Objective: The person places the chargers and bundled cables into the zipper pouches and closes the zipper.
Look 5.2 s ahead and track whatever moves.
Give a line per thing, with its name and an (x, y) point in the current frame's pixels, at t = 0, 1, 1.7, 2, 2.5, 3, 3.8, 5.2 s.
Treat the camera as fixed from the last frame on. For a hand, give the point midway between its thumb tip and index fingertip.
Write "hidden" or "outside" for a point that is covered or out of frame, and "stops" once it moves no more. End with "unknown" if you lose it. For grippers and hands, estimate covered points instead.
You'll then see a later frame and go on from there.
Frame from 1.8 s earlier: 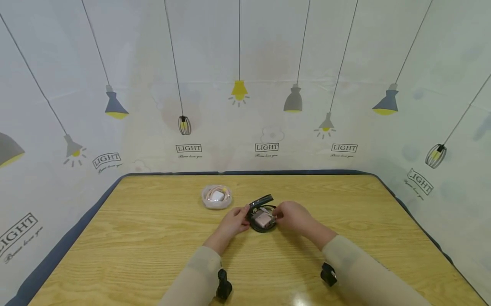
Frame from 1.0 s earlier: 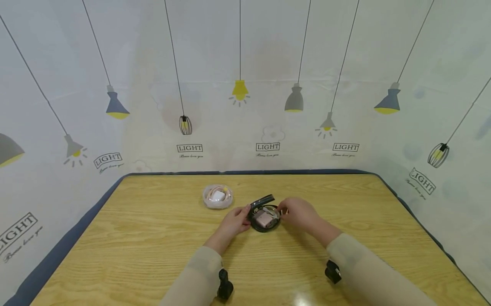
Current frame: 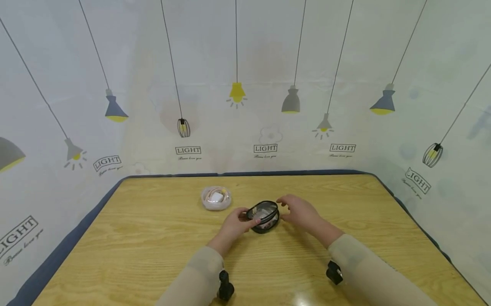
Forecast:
black zipper pouch with clear lid: (264, 217) (262, 218) (261, 219) (261, 219) (260, 219) (259, 219) (255, 219) (254, 219)
left hand: (255, 211) (253, 212) (247, 212) (248, 214) (248, 214) (245, 214) (240, 218) (241, 216)
right hand: (278, 207) (265, 218) (265, 219) (264, 219) (263, 219) (262, 220) (258, 223) (248, 214)

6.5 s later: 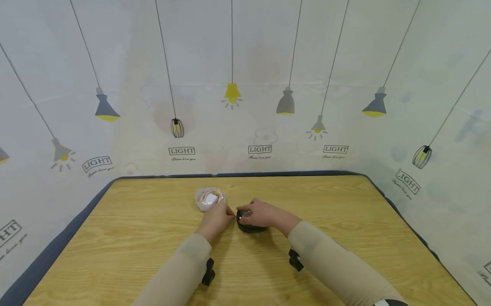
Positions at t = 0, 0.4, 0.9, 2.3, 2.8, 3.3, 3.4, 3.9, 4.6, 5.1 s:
left hand: (235, 215) (235, 216) (235, 217) (234, 223) (243, 229) (243, 226) (242, 225) (235, 221) stops
right hand: (239, 212) (239, 214) (239, 213) (243, 215) (244, 216) (244, 214) (245, 214) (249, 215) (249, 219) (248, 219)

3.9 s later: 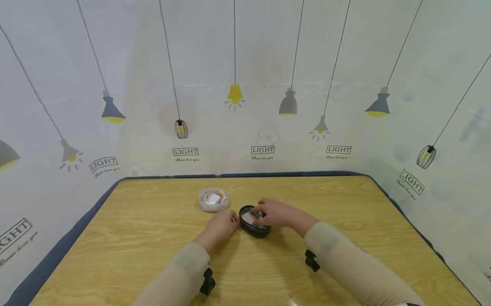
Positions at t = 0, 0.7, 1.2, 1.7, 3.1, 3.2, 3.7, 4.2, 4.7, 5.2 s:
black zipper pouch with clear lid: (254, 221) (252, 220) (251, 220) (251, 220) (247, 219) (246, 219) stops
left hand: (238, 221) (236, 218) (235, 220) (238, 224) (234, 226) (233, 225) (228, 221) (227, 222) (230, 226) (233, 230)
right hand: (252, 214) (251, 219) (250, 219) (249, 219) (254, 219) (254, 219) (250, 222) stops

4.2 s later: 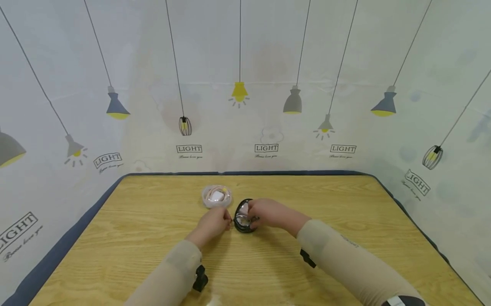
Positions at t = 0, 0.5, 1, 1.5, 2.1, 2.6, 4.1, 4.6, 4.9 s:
left hand: (230, 219) (233, 224) (236, 227) (236, 225) (232, 218) (231, 216) (235, 216) stops
right hand: (250, 222) (250, 221) (251, 221) (249, 222) (244, 218) (242, 204) (239, 205) (244, 201) (246, 201)

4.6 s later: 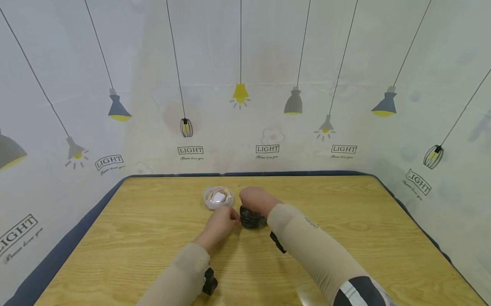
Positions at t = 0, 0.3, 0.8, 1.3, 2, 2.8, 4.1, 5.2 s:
right hand: (246, 202) (248, 202) (245, 205) (241, 210) (241, 208) (245, 204) (253, 204) (255, 220)

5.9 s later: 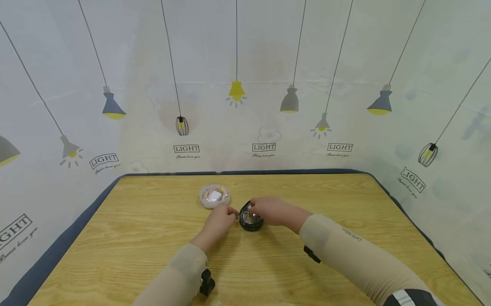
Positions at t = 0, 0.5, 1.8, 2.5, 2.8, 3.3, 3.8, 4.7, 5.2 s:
black zipper pouch with clear lid: (252, 217) (256, 216) (253, 214) (255, 213) (255, 211) (257, 207) (259, 203) (259, 197) (259, 197)
left hand: (238, 213) (243, 215) (242, 204) (244, 209) (244, 207) (245, 203) (247, 200) (247, 193) (246, 192)
right hand: (256, 216) (253, 220) (263, 224) (269, 215) (270, 212) (270, 208) (270, 203) (270, 197) (270, 196)

